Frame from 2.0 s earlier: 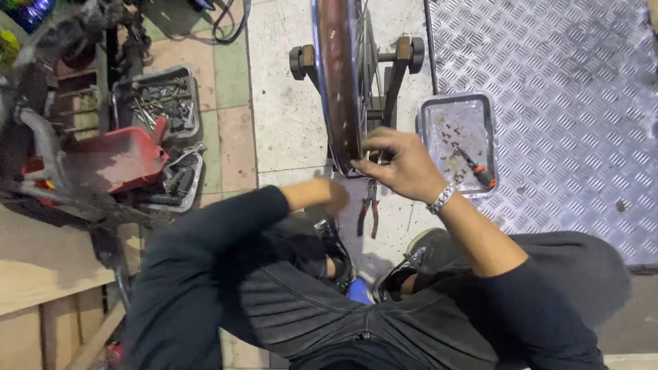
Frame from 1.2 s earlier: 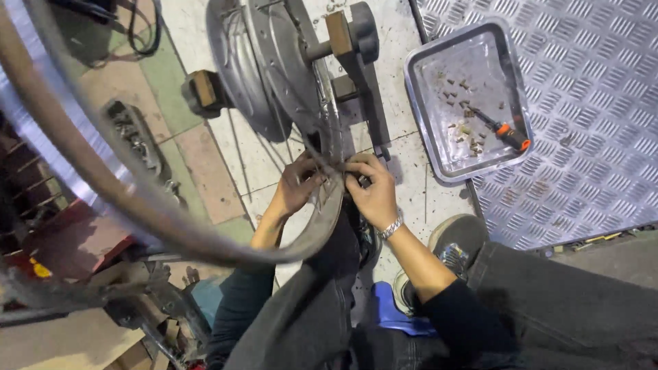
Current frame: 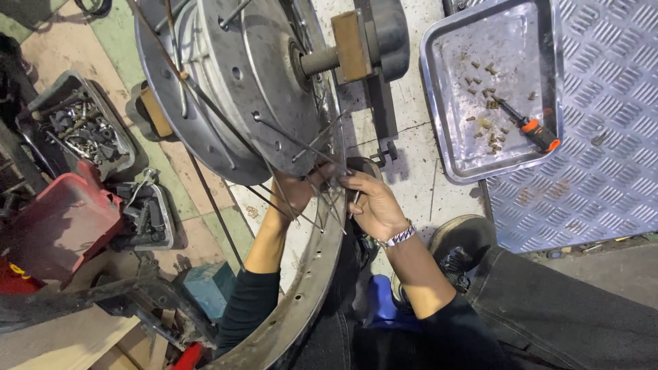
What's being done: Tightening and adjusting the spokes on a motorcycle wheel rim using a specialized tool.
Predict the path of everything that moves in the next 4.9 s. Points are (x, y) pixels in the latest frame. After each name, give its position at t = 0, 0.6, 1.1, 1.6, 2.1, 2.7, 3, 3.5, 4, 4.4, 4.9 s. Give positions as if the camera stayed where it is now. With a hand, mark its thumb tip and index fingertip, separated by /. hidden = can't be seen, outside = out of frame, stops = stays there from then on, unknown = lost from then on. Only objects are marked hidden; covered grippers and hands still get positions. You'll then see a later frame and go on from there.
spoked motorcycle wheel with rusty chrome rim: (247, 128) (243, 135) (248, 134) (255, 134) (255, 135) (203, 171) (186, 287) outside outside outside outside
small metal spoke wrench: (356, 200) (357, 198) (379, 184) (375, 172) (372, 174) hidden hidden hidden hidden hidden hidden
left hand: (343, 165)/(332, 154) (342, 166)/(332, 160) (338, 165)/(336, 162) (335, 173)/(329, 149) (341, 175)/(343, 166) (310, 263)/(315, 260) outside outside outside outside outside
right hand: (341, 180)/(349, 177) (341, 178)/(349, 177) (373, 172)/(369, 159) (370, 167)/(365, 164) (361, 173)/(361, 159) (338, 271)/(317, 245) (294, 367)/(271, 337) outside outside outside outside/(185, 351)

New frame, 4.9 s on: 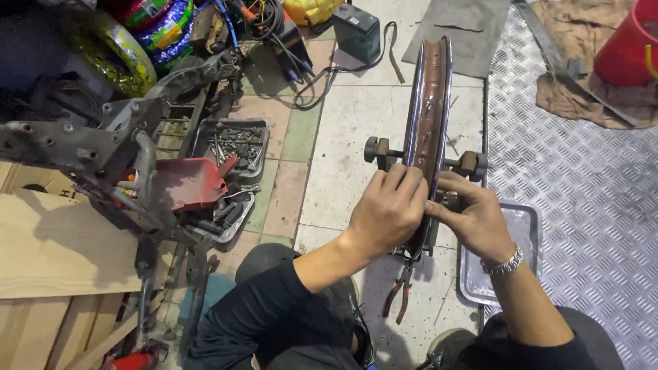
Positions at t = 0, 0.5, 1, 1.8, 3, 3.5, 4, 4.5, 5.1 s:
spoked motorcycle wheel with rusty chrome rim: (428, 144) (429, 140) (429, 139) (426, 137) (420, 143) (406, 138) (403, 131) stops
left hand: (428, 192)/(417, 186) (421, 187)/(417, 181) (419, 184)/(418, 183) (418, 183)/(417, 182) (396, 203)/(399, 173) (414, 208)/(413, 184) (415, 205)/(412, 175) (414, 200)/(417, 172) (412, 199)/(414, 175)
right hand: (425, 204)/(428, 181) (426, 202)/(430, 179) (423, 204)/(426, 182) (420, 204)/(421, 183) (418, 194)/(428, 169) (418, 155)/(421, 155) (419, 159)/(418, 160) (415, 155)/(420, 152) (421, 158)/(418, 156)

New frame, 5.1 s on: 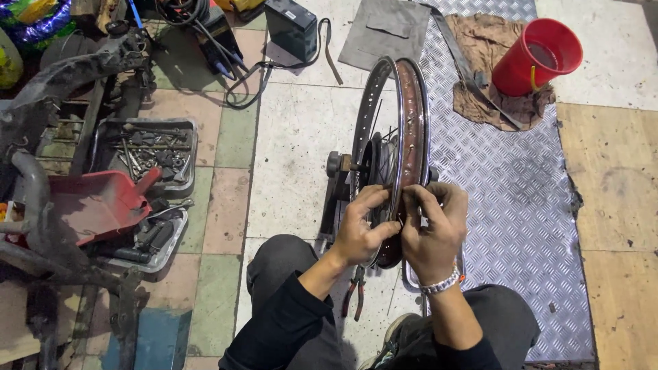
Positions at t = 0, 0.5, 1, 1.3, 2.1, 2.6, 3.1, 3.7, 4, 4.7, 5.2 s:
spoked motorcycle wheel with rusty chrome rim: (392, 161) (390, 162) (398, 165) (404, 165) (410, 164) stops
left hand: (401, 226)/(399, 202) (395, 226)/(392, 204) (408, 203)/(414, 184) (410, 198)/(413, 195) (416, 197)/(414, 194) (414, 202)/(416, 197) (412, 202)/(413, 198) (415, 200)/(411, 199) (413, 206)/(414, 202) (416, 200)/(410, 198) (416, 200)/(409, 203)
right hand: (411, 190)/(410, 189) (412, 193)/(412, 191) (420, 204)/(409, 189) (415, 212)/(406, 190) (412, 220)/(405, 197) stops

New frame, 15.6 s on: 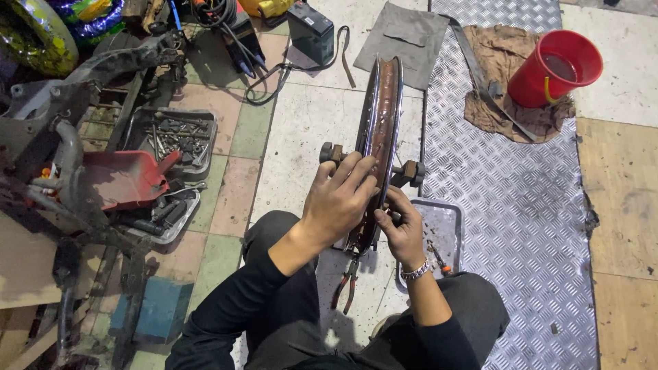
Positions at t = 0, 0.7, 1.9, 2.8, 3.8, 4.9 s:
spoked motorcycle wheel with rusty chrome rim: (377, 154) (377, 154) (382, 149) (361, 147) stops
left hand: (377, 182)/(369, 182) (378, 183)/(370, 183) (380, 193)/(370, 193) (363, 204)/(372, 195) (361, 201)/(372, 200) (374, 195)/(370, 192)
right hand: (375, 208)/(376, 188) (374, 209)/(374, 189) (373, 194)/(368, 193) (363, 191)/(369, 183) (364, 192)/(371, 186) (368, 191)/(368, 187)

